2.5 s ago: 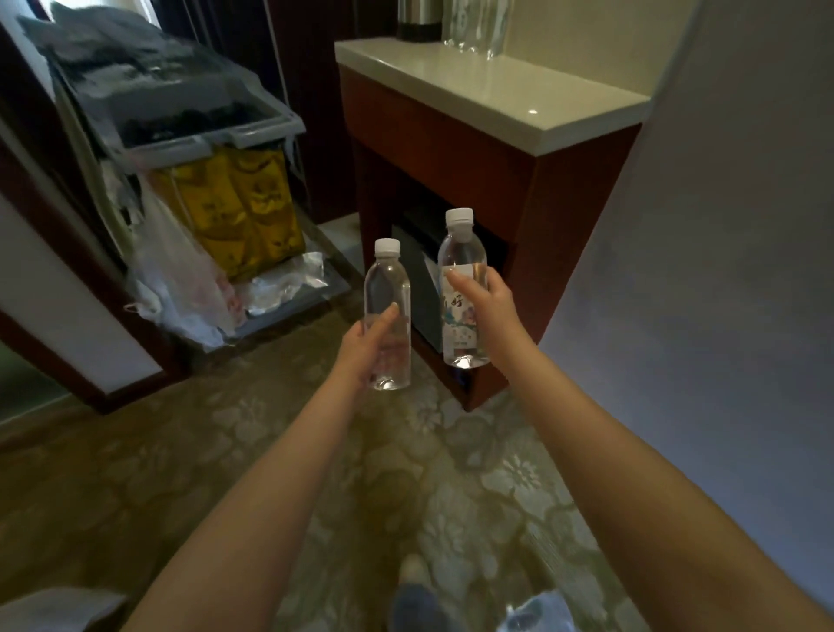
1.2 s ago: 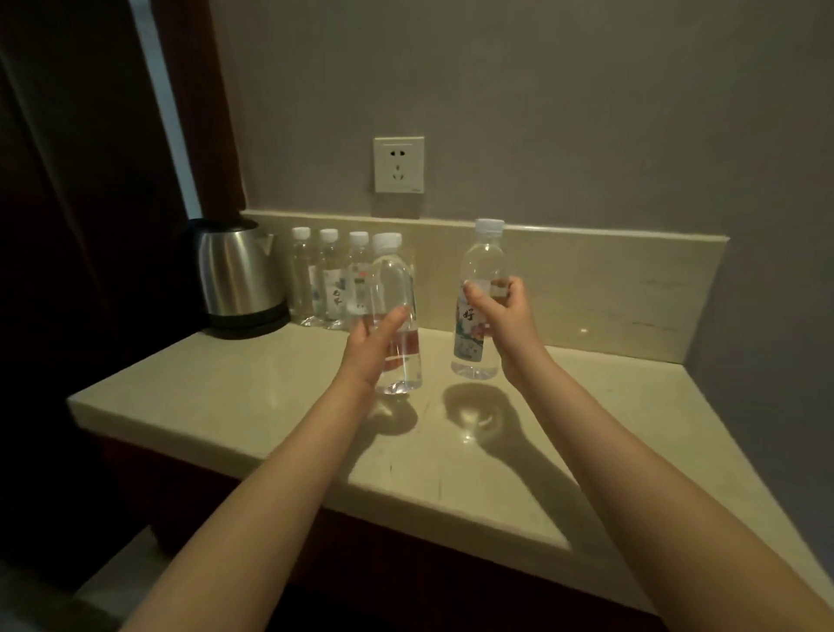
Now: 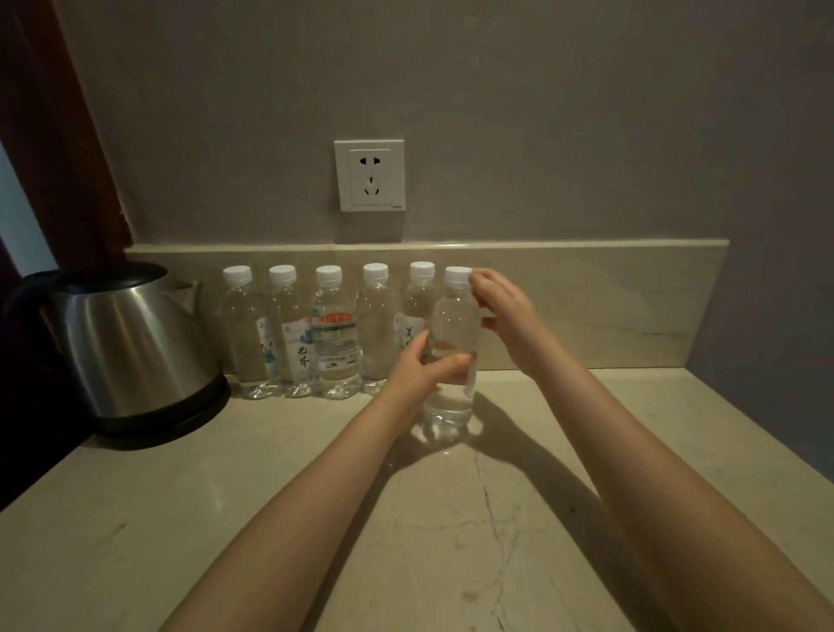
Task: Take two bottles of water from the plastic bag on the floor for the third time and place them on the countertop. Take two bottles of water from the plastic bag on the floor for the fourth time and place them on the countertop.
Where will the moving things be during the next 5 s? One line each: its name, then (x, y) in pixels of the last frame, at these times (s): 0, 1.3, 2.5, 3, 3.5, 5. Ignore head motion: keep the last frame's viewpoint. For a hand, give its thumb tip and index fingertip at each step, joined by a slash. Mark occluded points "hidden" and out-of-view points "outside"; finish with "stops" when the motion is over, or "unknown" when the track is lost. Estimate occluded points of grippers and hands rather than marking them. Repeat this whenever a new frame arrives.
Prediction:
clear water bottle with white cap: (452, 349) (464, 327) hidden hidden hidden hidden
left hand: (470, 361)/(460, 342) (442, 363)/(439, 369) unknown
right hand: (463, 278)/(453, 278) (455, 364)/(480, 336) unknown

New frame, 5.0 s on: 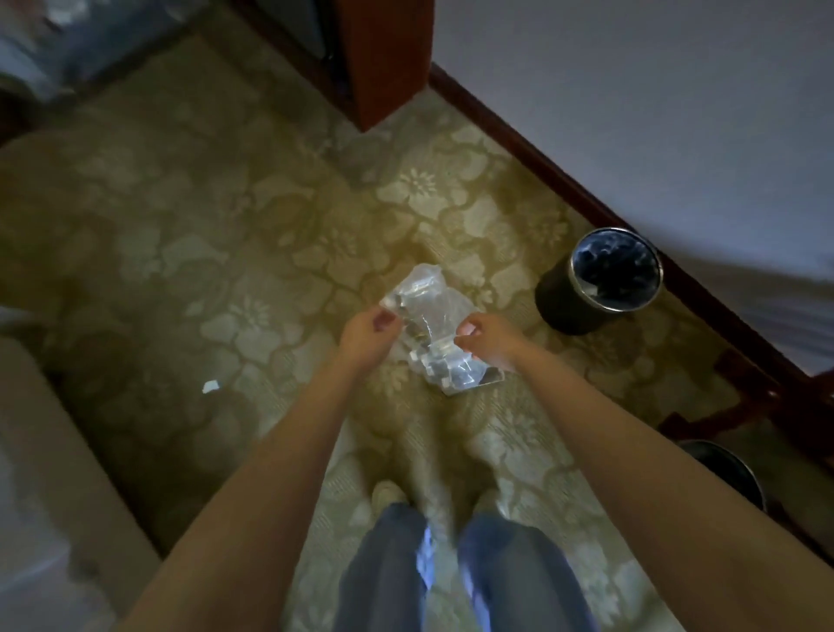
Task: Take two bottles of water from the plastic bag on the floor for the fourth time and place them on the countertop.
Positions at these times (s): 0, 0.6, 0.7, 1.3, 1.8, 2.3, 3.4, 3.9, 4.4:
clear water bottle with white cap: hidden hidden hidden hidden (429, 329) (401, 314) (385, 320) (383, 319) (384, 326)
water bottle with red and white label: hidden hidden hidden hidden hidden hidden (421, 333) (422, 332) (438, 328)
left hand: (402, 321)/(398, 321) (401, 332)/(408, 326) (407, 329)/(412, 325) (411, 366)/(409, 369) (415, 341)/(410, 331) (415, 329)/(400, 317) (400, 324)/(387, 321) (403, 325)/(386, 321) (407, 337)/(386, 331)
right hand: (455, 337)/(458, 339) (416, 331)/(413, 335) (419, 325)/(412, 321) (428, 361)/(425, 351) (423, 321)/(425, 310) (407, 295)/(405, 293) (417, 322)/(421, 311) (417, 319)/(421, 313) (434, 302)/(440, 295)

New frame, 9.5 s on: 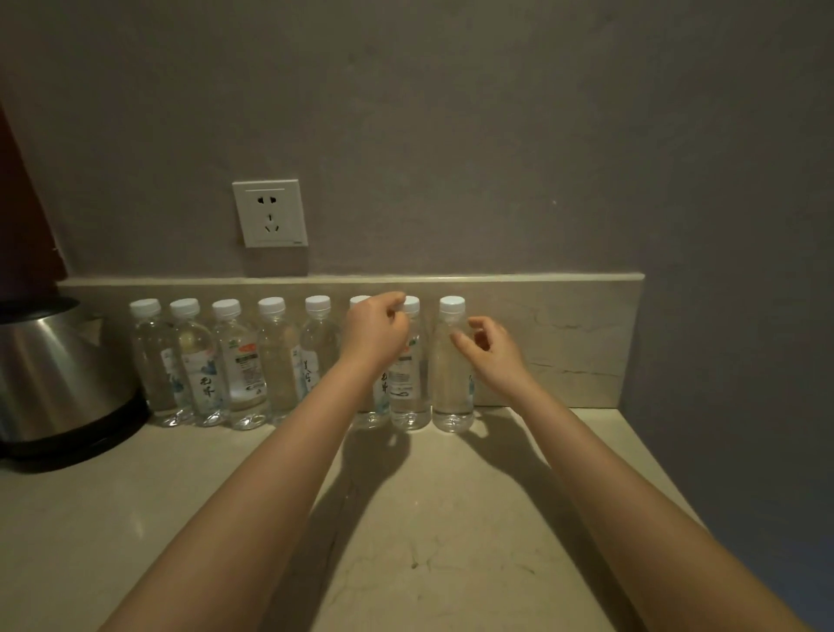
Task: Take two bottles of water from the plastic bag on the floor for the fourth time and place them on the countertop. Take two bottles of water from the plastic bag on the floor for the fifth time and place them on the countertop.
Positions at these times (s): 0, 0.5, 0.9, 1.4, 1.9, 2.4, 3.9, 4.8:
left hand: (395, 311)/(403, 293) (403, 323)/(421, 305) (506, 350)/(518, 346) outside unknown
right hand: (449, 335)/(462, 325) (442, 401)/(465, 375) (521, 377)/(530, 380) outside unknown

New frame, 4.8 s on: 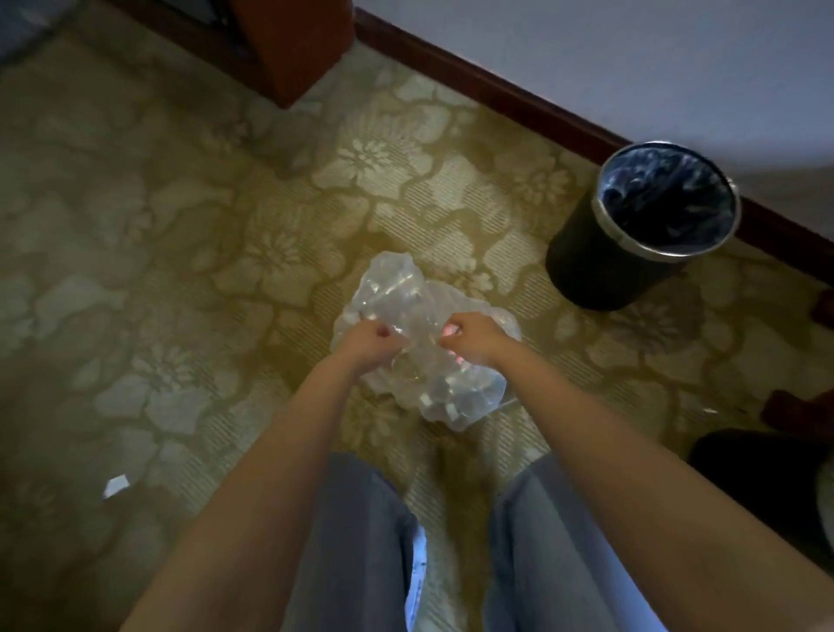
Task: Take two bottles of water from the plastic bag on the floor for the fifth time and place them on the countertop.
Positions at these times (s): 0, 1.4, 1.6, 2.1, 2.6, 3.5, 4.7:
water bottle with blue and white label: hidden (439, 382) (437, 359) (401, 314) (401, 326) (421, 322) (486, 324)
left hand: (402, 340)/(399, 352) (395, 352)/(397, 351) (399, 344)/(402, 342) (412, 341)/(404, 312) (416, 339)/(408, 327) (437, 329)/(430, 324) (510, 334)/(496, 329)
right hand: (437, 341)/(441, 342) (426, 375)/(420, 371) (423, 359)/(418, 343) (411, 296)/(416, 287) (414, 283)/(410, 281) (504, 356)/(503, 364) (558, 378)/(579, 345)

